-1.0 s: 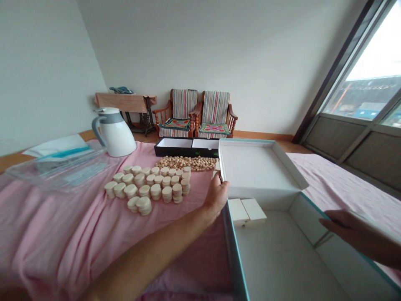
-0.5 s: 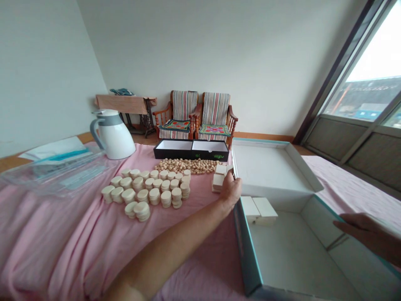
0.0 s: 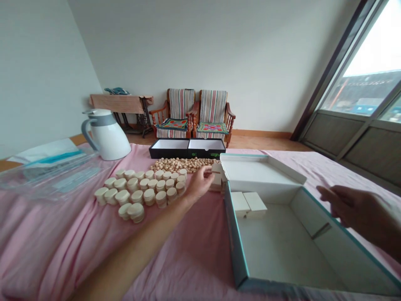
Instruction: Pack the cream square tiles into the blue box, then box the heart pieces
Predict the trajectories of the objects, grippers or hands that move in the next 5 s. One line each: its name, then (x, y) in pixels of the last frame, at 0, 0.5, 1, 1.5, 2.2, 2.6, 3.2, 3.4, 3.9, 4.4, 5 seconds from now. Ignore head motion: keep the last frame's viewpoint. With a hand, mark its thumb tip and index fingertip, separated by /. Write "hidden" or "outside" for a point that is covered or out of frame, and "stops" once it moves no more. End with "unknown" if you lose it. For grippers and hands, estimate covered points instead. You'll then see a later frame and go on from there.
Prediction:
stack of cream square tiles: (216, 181) (216, 181) (215, 183) (214, 186) (210, 199) (202, 207) (203, 206) (204, 206) (206, 204) (223, 185) (296, 216)
left hand: (215, 176)/(215, 168) (217, 190)/(217, 174) (216, 193)/(216, 175) (213, 198)/(215, 175) (210, 212)/(209, 196) (194, 226)/(200, 187) (199, 220)/(199, 189) (206, 224)/(204, 191) (206, 216)/(205, 204) (229, 200)/(223, 183) (289, 233)/(290, 203)
right hand: (315, 190)/(333, 212) (275, 193)/(284, 204) (275, 203)/(281, 211) (271, 212)/(274, 217) (265, 208)/(266, 211) (216, 200)/(214, 198) (212, 198)/(212, 191) (239, 189)/(234, 186) (280, 200)/(274, 201) (297, 198)/(291, 201) (311, 185)/(304, 190)

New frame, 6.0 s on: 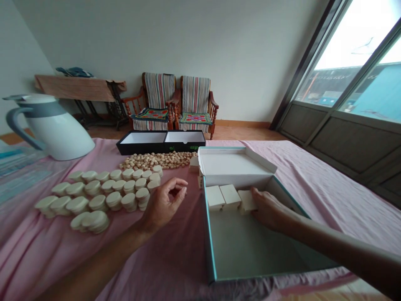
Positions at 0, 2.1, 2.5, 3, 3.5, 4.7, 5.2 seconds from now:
stack of cream square tiles: (194, 164) hidden (190, 162) (255, 231) (254, 235) (266, 196) (260, 202)
right hand: (254, 211)/(249, 195) (246, 208)/(239, 206) (254, 202)/(247, 198) (278, 202)/(269, 195) (265, 218)/(257, 206) (274, 207)/(259, 193) (263, 209)/(252, 198)

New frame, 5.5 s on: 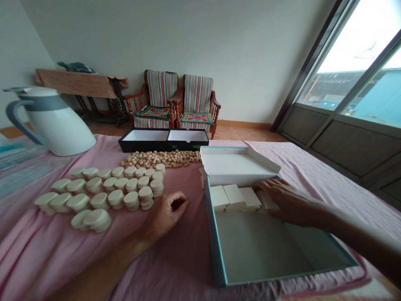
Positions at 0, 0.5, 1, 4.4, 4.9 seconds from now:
stack of cream square tiles: (267, 201) (268, 200) (264, 195) (195, 204) (195, 204)
left hand: (189, 202)/(187, 209) (190, 201)/(187, 208) (199, 185)/(198, 179) unknown
right hand: (269, 209)/(258, 192) (287, 225)/(284, 236) (282, 199)/(277, 204) (206, 185)/(201, 173) (208, 188)/(204, 177)

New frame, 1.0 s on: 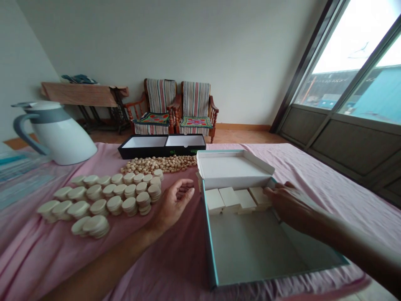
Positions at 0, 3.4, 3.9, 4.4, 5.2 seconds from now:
blue cardboard box with hinged lid: (252, 214) hidden hidden (163, 208) (161, 214)
stack of cream square tiles: (259, 197) (191, 208) stops
stack of cream square tiles: hidden (203, 182) (203, 186) (206, 190) (212, 164)
right hand: (277, 201)/(272, 206) (203, 189)/(198, 177) (205, 192)/(201, 181) (206, 195)/(201, 185) (213, 173)/(209, 160)

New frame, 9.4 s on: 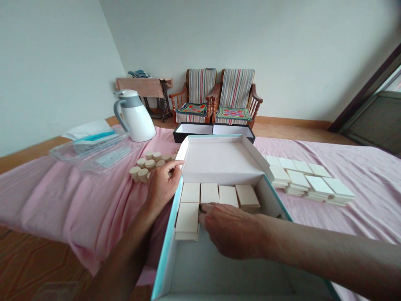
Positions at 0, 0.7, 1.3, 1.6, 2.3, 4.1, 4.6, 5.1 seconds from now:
blue cardboard box with hinged lid: (222, 205) (222, 204) (220, 204) (217, 202) (214, 192) (220, 204) stops
stack of cream square tiles: (269, 159) (269, 159) (269, 159) (269, 159) (256, 157) (211, 235) (217, 231) (210, 219)
right hand: (217, 235)/(210, 236) (227, 271)/(207, 257) (253, 235)/(240, 234) (267, 209)/(254, 212) (261, 168)/(257, 152) (222, 256)/(208, 225) (265, 285)/(247, 286) (251, 256)/(238, 258)

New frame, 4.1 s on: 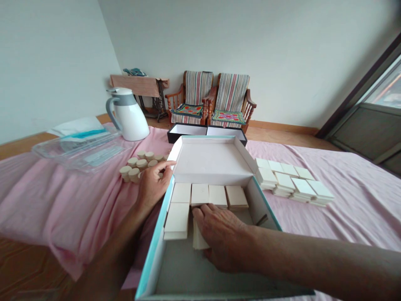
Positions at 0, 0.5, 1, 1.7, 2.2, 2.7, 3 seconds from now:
stack of cream square tiles: (200, 235) (206, 231) (200, 219) stops
right hand: (209, 256)/(198, 225) (249, 282)/(232, 284) (237, 254)/(225, 257) (280, 177)/(272, 170) (261, 186)/(251, 177) (267, 189)/(252, 183) (265, 195)/(250, 182)

